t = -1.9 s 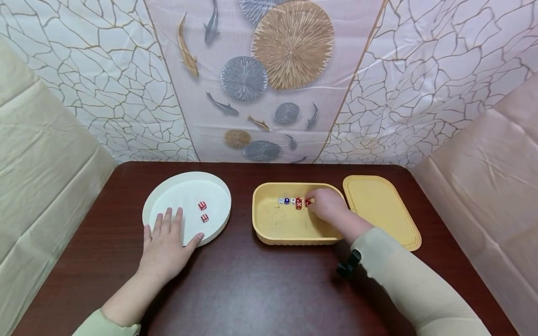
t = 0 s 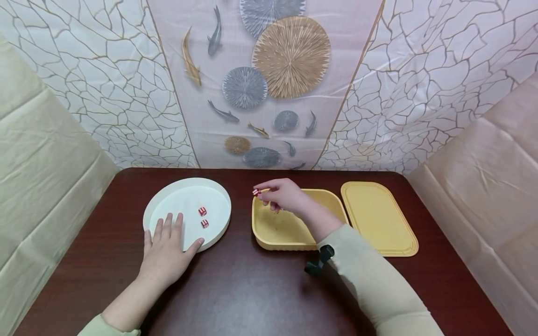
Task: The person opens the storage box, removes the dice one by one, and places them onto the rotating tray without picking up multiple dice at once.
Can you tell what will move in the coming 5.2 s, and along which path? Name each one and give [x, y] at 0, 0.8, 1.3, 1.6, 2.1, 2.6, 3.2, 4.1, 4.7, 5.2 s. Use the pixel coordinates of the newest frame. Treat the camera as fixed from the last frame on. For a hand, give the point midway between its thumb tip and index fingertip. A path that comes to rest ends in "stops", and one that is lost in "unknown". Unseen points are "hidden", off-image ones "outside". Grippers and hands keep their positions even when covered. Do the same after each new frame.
red die: [256, 192] [219, 196] [214, 205] [214, 212] stops
right hand: [261, 193] [224, 198] [219, 207] [221, 212] [223, 214] [222, 213] [221, 207] [288, 197] [304, 204] [303, 211]

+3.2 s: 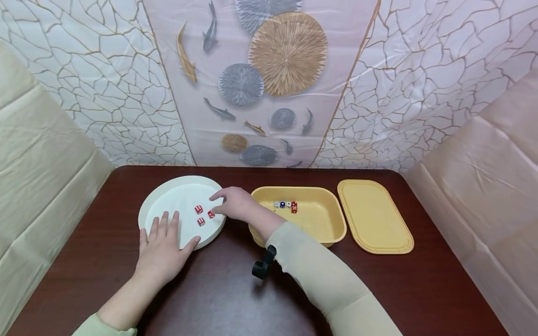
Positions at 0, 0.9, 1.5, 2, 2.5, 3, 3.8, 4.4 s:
right hand: [218, 205] [285, 195] [301, 202] [300, 209] [300, 211] [299, 212] [297, 213] [296, 209]

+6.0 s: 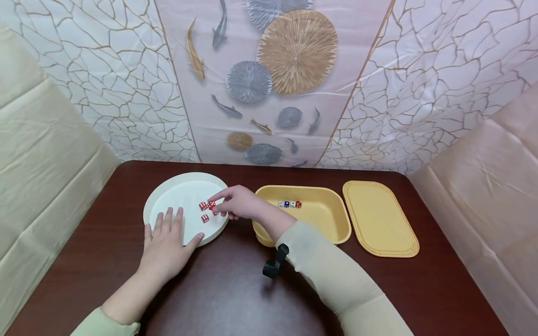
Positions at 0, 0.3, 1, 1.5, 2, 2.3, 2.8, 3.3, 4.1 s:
red die: [211, 204] [204, 212] [204, 227] stops
right hand: [217, 207] [210, 213] [213, 229] [212, 229] [212, 223] [215, 217] [236, 202] [269, 198] [304, 201]

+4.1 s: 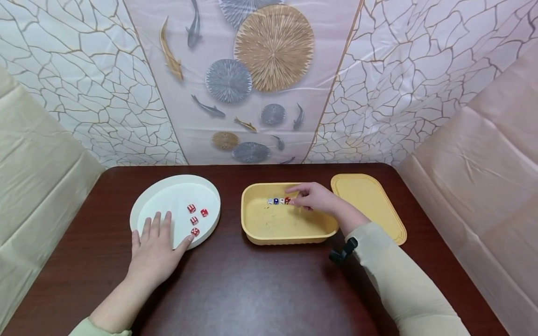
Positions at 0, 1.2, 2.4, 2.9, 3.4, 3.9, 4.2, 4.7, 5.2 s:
red die: [288, 201] [288, 202] [287, 199] [277, 191] [237, 187] [210, 189] [201, 192] [198, 198] [200, 202]
right hand: [293, 197] [293, 203] [292, 200] [282, 192] [243, 188] [216, 190] [208, 194] [206, 198] [208, 202]

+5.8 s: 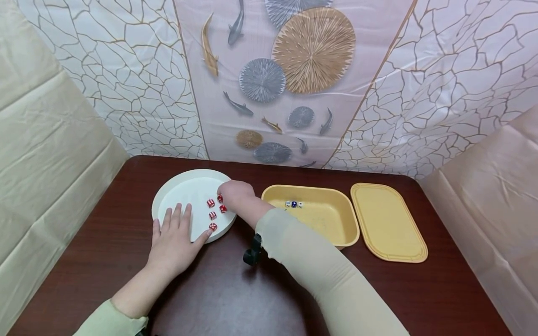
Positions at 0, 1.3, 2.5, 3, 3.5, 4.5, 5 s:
white die: [299, 204] [299, 204] [299, 204] [300, 205] [301, 205] [301, 205] [298, 193]
right hand: [228, 197] [264, 187] [308, 203] [305, 205] [306, 206] [306, 205] [303, 194]

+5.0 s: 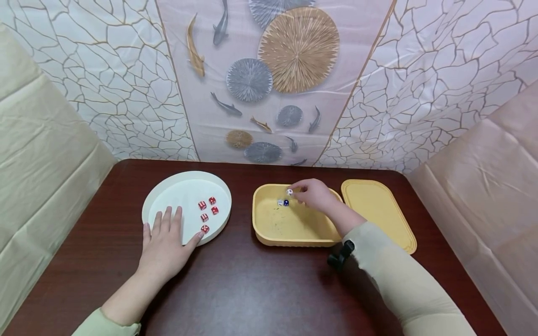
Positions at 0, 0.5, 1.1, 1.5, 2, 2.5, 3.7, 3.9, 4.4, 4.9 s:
white die: [289, 191] [267, 184] [227, 182] [213, 189] [214, 192] stops
right hand: [295, 192] [271, 185] [232, 184] [221, 189] [222, 191] [223, 190] [257, 184] [274, 189] [294, 197] [294, 198]

